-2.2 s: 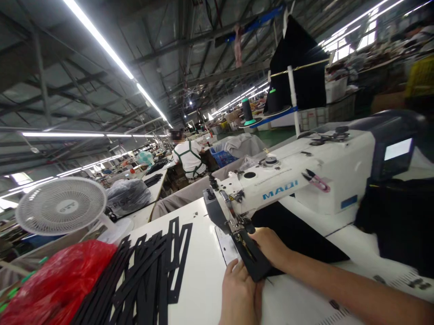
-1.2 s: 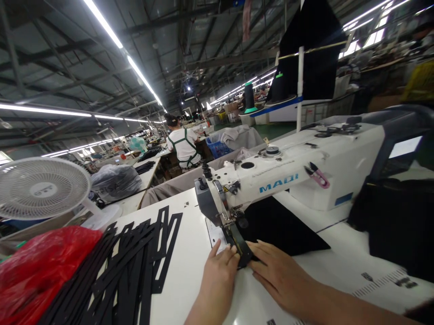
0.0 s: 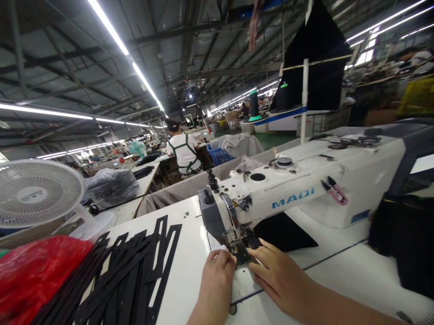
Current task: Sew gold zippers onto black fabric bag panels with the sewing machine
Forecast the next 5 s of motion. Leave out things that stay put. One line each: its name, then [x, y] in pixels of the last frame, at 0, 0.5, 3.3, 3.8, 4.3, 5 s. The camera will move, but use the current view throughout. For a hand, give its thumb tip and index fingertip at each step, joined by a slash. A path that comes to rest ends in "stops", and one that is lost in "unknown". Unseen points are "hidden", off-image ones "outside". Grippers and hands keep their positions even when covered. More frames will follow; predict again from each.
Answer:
black fabric panel with gold zipper: [271, 233] [271, 234] [292, 262] [300, 277] [309, 294] [323, 321]
left hand: [235, 262]/[239, 261] [233, 260]/[238, 260] outside/[276, 323] unknown
right hand: [255, 271]/[247, 272] [246, 255]/[228, 257] unknown

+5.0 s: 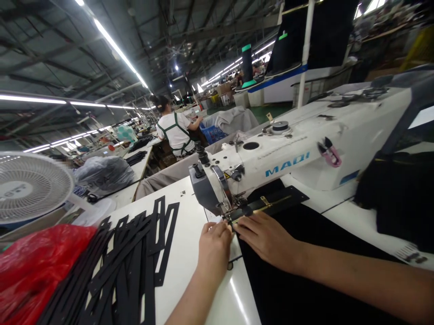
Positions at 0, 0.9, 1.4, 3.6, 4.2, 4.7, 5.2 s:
black fabric panel with gold zipper: [305, 266] [305, 265] [300, 255] [307, 270] [302, 254] [300, 247] [306, 264]
left hand: [232, 230]/[235, 232] [233, 226]/[235, 230] [229, 228]/[232, 230] [255, 238]/[262, 240] unknown
right hand: [243, 234]/[237, 234] [242, 220]/[235, 222] [247, 256]/[238, 248] unknown

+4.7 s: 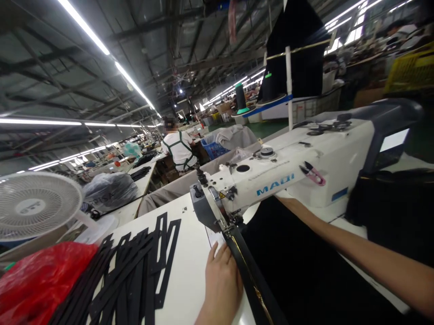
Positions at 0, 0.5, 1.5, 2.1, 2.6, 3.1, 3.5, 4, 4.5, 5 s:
black fabric panel with gold zipper: [298, 266] [305, 285] [290, 267] [297, 271] [293, 260] [278, 242] [274, 236] [272, 232] [269, 235] [272, 230]
left hand: [236, 266]/[246, 249] [233, 261]/[238, 253] [232, 264]/[241, 251] [239, 287]/[249, 272] [240, 279]/[249, 267] [231, 259]/[242, 249] [233, 261]/[241, 251] [232, 263]/[242, 250] [238, 274]/[242, 251] [237, 276]/[243, 258]
right hand: [270, 200]/[267, 206] [266, 216]/[263, 211] [250, 274]/[235, 251] outside [287, 324]/[263, 321] [263, 283]/[246, 280] [254, 272]/[244, 273] [243, 253]/[237, 256] [237, 236]/[237, 241] [235, 221]/[234, 225]

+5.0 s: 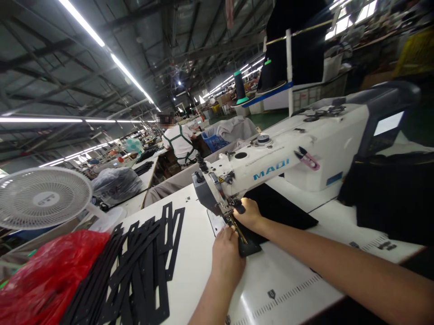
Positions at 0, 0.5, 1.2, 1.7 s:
black fabric panel with gold zipper: [268, 212] [266, 215] [260, 210] [259, 213]
left hand: [236, 251]/[241, 237] [233, 252]/[242, 235] [227, 244]/[232, 241] [232, 246]/[237, 237]
right hand: [234, 206]/[234, 210] [256, 246]/[236, 238] [271, 203]/[279, 197] [277, 200]/[273, 199]

